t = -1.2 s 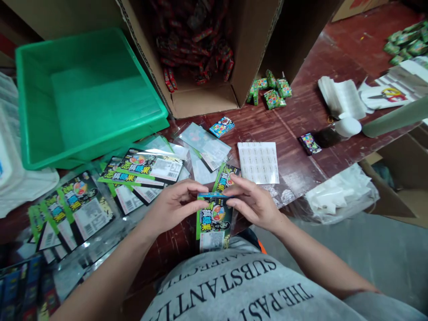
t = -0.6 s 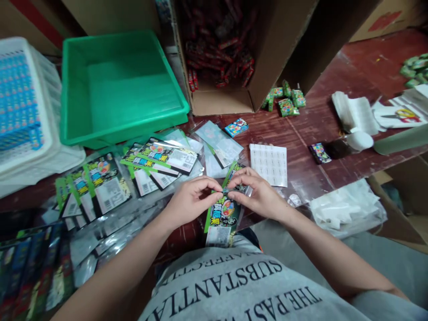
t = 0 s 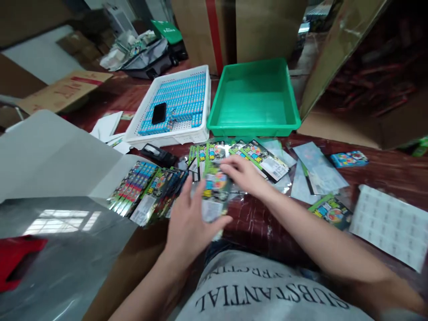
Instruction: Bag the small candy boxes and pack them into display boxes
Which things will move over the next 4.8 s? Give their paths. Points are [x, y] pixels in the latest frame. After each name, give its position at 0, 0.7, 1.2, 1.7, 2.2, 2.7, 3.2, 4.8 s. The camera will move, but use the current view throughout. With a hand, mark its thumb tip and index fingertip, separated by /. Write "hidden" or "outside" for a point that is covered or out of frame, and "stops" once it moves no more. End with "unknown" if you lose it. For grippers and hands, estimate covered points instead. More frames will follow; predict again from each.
green and black printed candy bag: [214, 196] [173, 165] [173, 165] [173, 165] [173, 165] hidden hidden hidden
green and black printed candy bag: [264, 160] [266, 156] [267, 159] [266, 157] [268, 146] [306, 210] [315, 200] [297, 187]
left hand: [224, 216]/[204, 181] [246, 161]/[241, 155] [271, 166]/[252, 144] [269, 160]/[247, 141] [271, 145]/[252, 136] [323, 212]/[324, 210] [329, 191]/[318, 185] [318, 159]/[345, 137]
right hand: [220, 169]/[218, 167] [273, 147]/[274, 143] [274, 164]/[287, 154] [273, 169]/[289, 161] [305, 162]/[298, 161] [333, 203]/[337, 203] [335, 191]/[331, 192] outside

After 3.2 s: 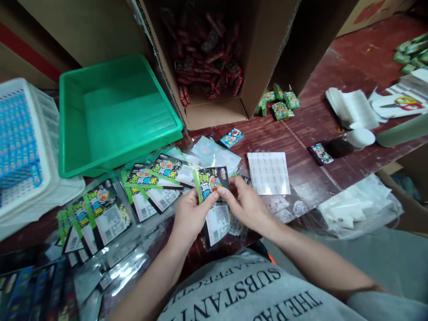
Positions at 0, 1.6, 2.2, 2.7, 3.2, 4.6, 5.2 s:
green and black printed candy bag: [215, 205] [205, 194] [205, 194] [205, 194] [205, 194] [205, 194] [208, 201]
blue candy box: hidden hidden [234, 166] [226, 208] stops
purple candy box: [320, 153] [319, 151] [266, 178] [248, 197] stops
green candy box: hidden hidden hidden hidden [270, 107] [298, 202] [290, 200]
left hand: [219, 193]/[215, 187] [207, 161]/[212, 135] [235, 170]/[241, 146] [216, 122]/[218, 110] [199, 92]/[195, 98] [287, 189]/[280, 190] [190, 205]/[230, 194]
right hand: [223, 190]/[226, 186] [326, 158]/[311, 136] [269, 185]/[263, 173] [263, 132]/[271, 112] [272, 111]/[276, 103] [303, 220]/[308, 201] [260, 242]/[256, 186]

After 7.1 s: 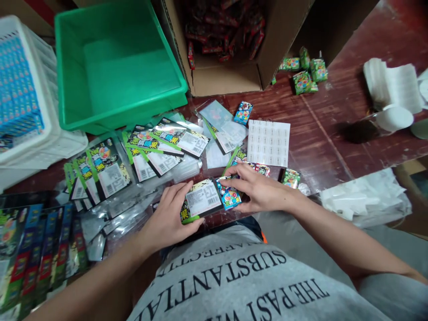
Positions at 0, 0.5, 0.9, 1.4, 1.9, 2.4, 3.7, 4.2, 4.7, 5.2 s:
green and black printed candy bag: [193, 202] [197, 204] [202, 196] [198, 194] [198, 194] [203, 193] [208, 193] [208, 190] [211, 172] [221, 197]
purple candy box: [249, 167] [249, 167] [246, 178] [242, 193] [239, 190] hidden hidden hidden hidden hidden
red candy box: [261, 170] [261, 170] [261, 170] [261, 170] [261, 170] [264, 181] hidden hidden hidden hidden
green candy box: [291, 179] [291, 179] [291, 179] [291, 179] [291, 179] [291, 179] [290, 184] [248, 187] hidden hidden
left hand: [199, 217]/[195, 184] [201, 219]/[197, 185] [208, 211]/[205, 181] [205, 212]/[207, 179] [205, 211]/[206, 176] [211, 209]/[211, 179] [218, 207]/[216, 177] [218, 207]/[215, 176] [216, 187]/[188, 152] [206, 185]/[201, 165]
right hand: [235, 209]/[222, 185] [230, 213]/[216, 186] [241, 218]/[248, 159] [253, 215]/[240, 177] [250, 213]/[240, 171] [255, 208]/[258, 161] [288, 202]/[290, 167] [249, 204]/[241, 182] [228, 177]/[227, 149] [217, 170]/[214, 163]

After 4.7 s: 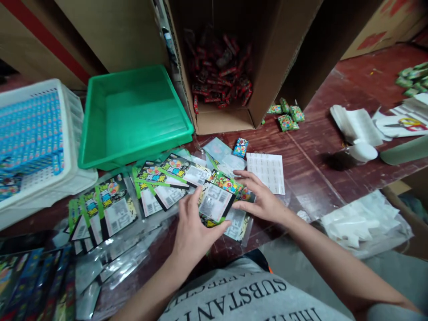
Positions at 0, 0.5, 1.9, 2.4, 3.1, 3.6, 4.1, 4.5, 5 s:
green and black printed candy bag: [216, 202] [224, 225] [256, 216] [255, 213] [258, 224] [241, 226] [233, 215] [231, 230] [227, 241]
left hand: [223, 218]/[198, 186] [214, 217]/[209, 197] [255, 193]/[251, 196] [257, 190]/[255, 190] [259, 198]/[258, 200] [236, 203]/[229, 194] [215, 237]/[205, 222] [222, 218]/[212, 193] [211, 214]/[209, 208]
right hand: [235, 209]/[233, 183] [224, 202]/[221, 195] [268, 160]/[260, 154] [268, 158]/[267, 159] [265, 200]/[262, 175] [270, 206]/[286, 175] [256, 205]/[271, 186] [244, 211]/[277, 174] [238, 214]/[256, 178]

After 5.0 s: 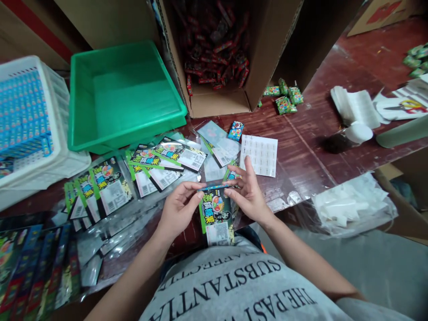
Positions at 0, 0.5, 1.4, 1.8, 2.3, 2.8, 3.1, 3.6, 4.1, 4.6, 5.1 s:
green and black printed candy bag: [217, 217] [212, 221] [177, 280] [78, 295] outside outside [127, 281] [138, 255] [142, 230] hidden hidden
stack of filled candy bags: [40, 267] [40, 267] [40, 267] [40, 267] outside outside [142, 310] [150, 279] [152, 253] [133, 276] [53, 255]
left hand: [202, 193]/[201, 187] [201, 195]/[200, 197] [157, 254]/[165, 251] outside outside outside [108, 295]/[142, 290] outside/[89, 293] [148, 292]/[100, 253] outside/[73, 269] outside
right hand: [229, 193]/[247, 158] [216, 191]/[227, 158] [173, 246]/[167, 236] [31, 265]/[42, 246] outside/[0, 269] unknown

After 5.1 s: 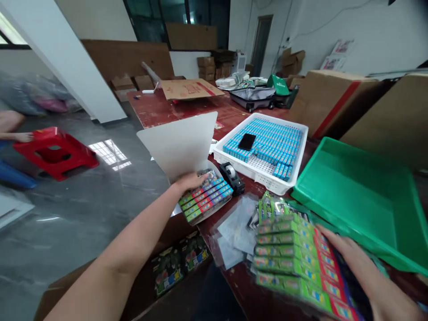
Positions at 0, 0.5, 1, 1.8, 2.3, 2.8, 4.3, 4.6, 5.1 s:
stack of filled candy bags: [304, 263] [193, 175] [184, 183] [190, 188] [192, 187] hidden hidden hidden hidden
printed display box with white-lined lid: [203, 193] [203, 193] [203, 193] [203, 193] [197, 200] [205, 213] [194, 184] stops
left hand: [210, 176]/[201, 179] [211, 195]/[210, 194] [194, 201]/[193, 190] [190, 192]/[183, 179] [171, 188]/[166, 176] [189, 220]/[191, 197] [201, 212]/[204, 190] [208, 206]/[212, 188] [209, 206]/[213, 188]
right hand: [319, 287]/[322, 220] [203, 188]/[209, 154] [198, 194]/[183, 167] [192, 199]/[193, 179] [202, 181]/[202, 166] [227, 210]/[213, 188] [236, 184]/[233, 177] [238, 174]/[238, 179] [241, 187]/[243, 189]

